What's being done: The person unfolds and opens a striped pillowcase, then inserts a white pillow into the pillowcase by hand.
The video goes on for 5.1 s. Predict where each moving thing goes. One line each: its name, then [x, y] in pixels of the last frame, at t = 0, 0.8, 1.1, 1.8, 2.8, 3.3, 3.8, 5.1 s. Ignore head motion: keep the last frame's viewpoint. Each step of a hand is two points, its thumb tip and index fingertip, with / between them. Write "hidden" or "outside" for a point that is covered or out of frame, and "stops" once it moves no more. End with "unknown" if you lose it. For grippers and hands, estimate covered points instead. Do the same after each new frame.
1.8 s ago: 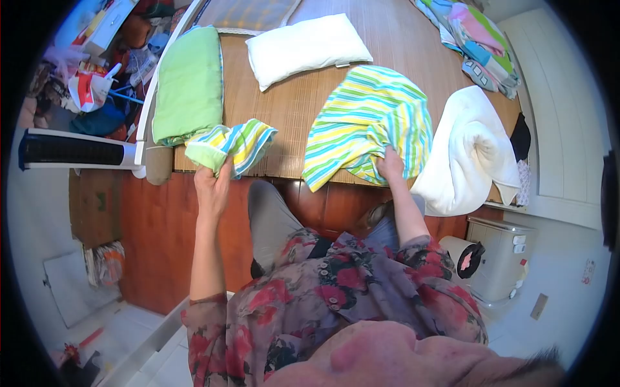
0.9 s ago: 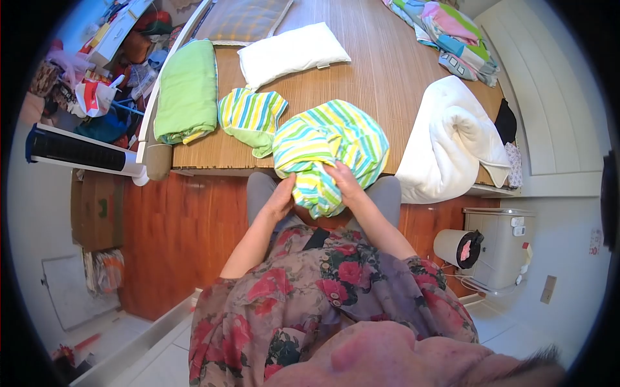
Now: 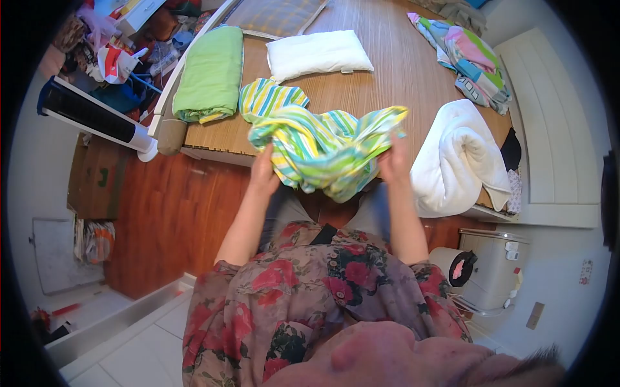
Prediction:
large green-yellow striped cover: [326, 150] [327, 142] [319, 151] [329, 152] [338, 153] [342, 139] [338, 132] [333, 157]
small striped pillowcase with green patch: [272, 100] [272, 100] [272, 100] [272, 100] [272, 94] [268, 102] outside [314, 27]
left hand: [271, 142]/[281, 136] [235, 132]/[243, 123] [255, 134]/[265, 126] [302, 132]/[312, 122] [283, 108]/[270, 98] [270, 116]/[265, 111] [297, 26]/[277, 7] outside
right hand: [395, 130]/[385, 122] [461, 127]/[453, 119] [372, 155]/[376, 144] [311, 190]/[318, 154] [424, 151]/[416, 143] [418, 149]/[413, 142] [409, 137]/[404, 129] [356, 199]/[337, 176]

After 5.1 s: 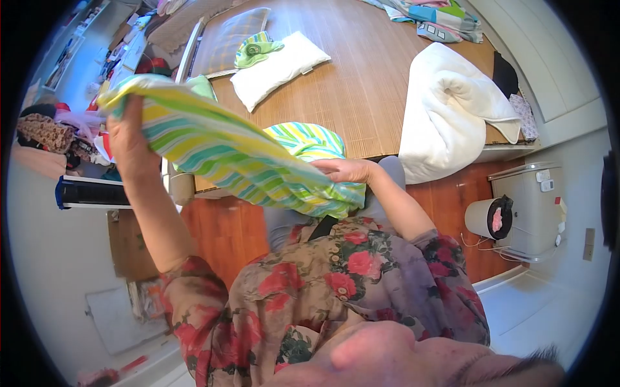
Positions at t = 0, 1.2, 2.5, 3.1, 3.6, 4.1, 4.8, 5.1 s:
large green-yellow striped cover: [262, 166] outside [292, 83] [308, 115] [318, 102] [317, 112] [318, 108] [324, 121]
left hand: [134, 94]/[138, 83] [59, 85]/[66, 79] [153, 116]/[160, 120] [253, 182]/[237, 161] [232, 197]/[221, 189] [210, 213]/[203, 218] [199, 217]/[195, 219] [198, 215]/[194, 215]
right hand: [323, 190]/[305, 176] outside [321, 126]/[330, 132] [359, 104]/[364, 107] [439, 98]/[435, 97] [403, 100]/[407, 93] [415, 71]/[414, 72] [404, 129]/[401, 119]

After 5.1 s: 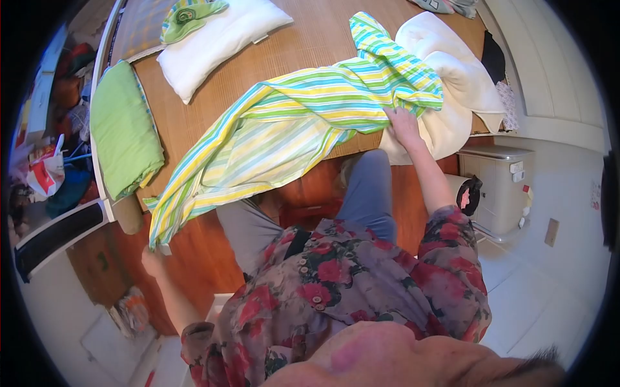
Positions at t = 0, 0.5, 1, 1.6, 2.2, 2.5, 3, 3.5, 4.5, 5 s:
large green-yellow striped cover: [294, 121] [222, 75] [264, 30] [289, 62] stops
white quilted insert: [451, 89] [451, 89] [451, 89] [451, 89] [451, 89] [445, 111] [402, 140] [394, 130] [380, 120] [365, 118]
left hand: [156, 245]/[152, 246] [54, 193]/[54, 197] [118, 180]/[106, 172] [232, 189]/[227, 176] [264, 206]/[260, 193] [281, 198]/[277, 183] [309, 223]/[271, 164] [304, 189]/[277, 163] [322, 174]/[296, 149] [300, 178]/[291, 158]
right hand: [389, 121]/[387, 109] outside [468, 33]/[475, 22] [398, 149]/[407, 158] [416, 145]/[413, 153] [438, 132]/[434, 133] [317, 188]/[313, 199] [353, 149]/[349, 165] [340, 152]/[365, 130] [333, 135]/[364, 120]

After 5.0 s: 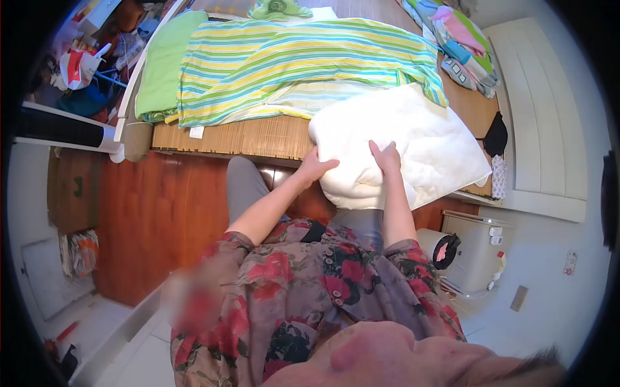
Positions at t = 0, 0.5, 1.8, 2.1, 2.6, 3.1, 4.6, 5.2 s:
large green-yellow striped cover: [305, 66] [305, 66] [305, 66] [307, 70] [307, 69] [306, 77] [333, 117] [339, 143]
white quilted insert: [392, 145] [385, 153] [380, 151] [386, 148] [396, 133] [376, 149] [412, 159] [422, 156]
left hand: [339, 162]/[333, 148] [332, 212]/[320, 201] [290, 148]/[293, 154] [275, 86]/[267, 83] [268, 97]/[272, 98] [277, 130]/[279, 136] [327, 183]/[329, 181] [335, 154]/[328, 145]
right hand: [370, 144]/[394, 144] [308, 165]/[313, 160] [309, 151]/[305, 146] [381, 131]/[383, 128] [361, 103]/[366, 87] [304, 129]/[309, 103] [293, 146]/[281, 128] [315, 191]/[308, 176]

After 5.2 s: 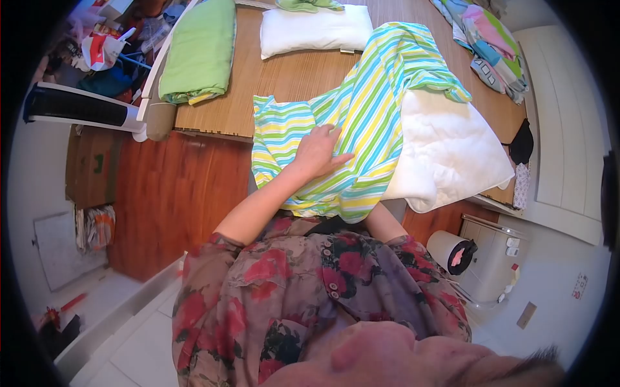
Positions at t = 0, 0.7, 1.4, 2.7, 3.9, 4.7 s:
large green-yellow striped cover: [354, 131] [353, 126] [350, 105] [368, 116] [363, 127] [361, 132]
white quilted insert: [438, 153] [438, 158] [419, 157] [428, 164] [442, 161] [453, 161]
left hand: [347, 140]/[340, 132] [360, 183]/[355, 169] [302, 146]/[299, 139] [297, 153]/[300, 138] [326, 177]/[316, 146] [287, 183]/[285, 176]
right hand: [325, 177]/[320, 161] [324, 157]/[323, 145] [310, 159]/[310, 150] [335, 128]/[324, 116] [381, 128]/[365, 112] [388, 132]/[374, 118]

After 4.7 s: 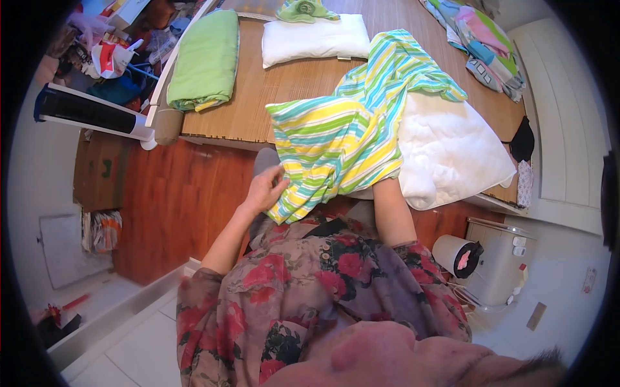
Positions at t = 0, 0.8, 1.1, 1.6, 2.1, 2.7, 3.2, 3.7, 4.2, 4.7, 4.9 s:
large green-yellow striped cover: [354, 128] [354, 133] [354, 132] [359, 125] [363, 127] [361, 129] [361, 130] [364, 129] [339, 134] [322, 120] [318, 122]
white quilted insert: [446, 152] [443, 155] [440, 156] hidden hidden hidden hidden [449, 156] [442, 156] [419, 154] [416, 153]
left hand: [285, 180]/[284, 173] [307, 151]/[305, 148] [313, 149]/[303, 152] [357, 159]/[350, 162] [310, 136]/[301, 130] [305, 162]/[296, 168] [298, 147]/[280, 128] [317, 143]/[306, 133] [227, 123]/[227, 122] [209, 120]/[206, 124] [209, 140]/[207, 139]
right hand: [381, 128]/[366, 115] [351, 139]/[339, 128] [342, 144]/[332, 135] unknown

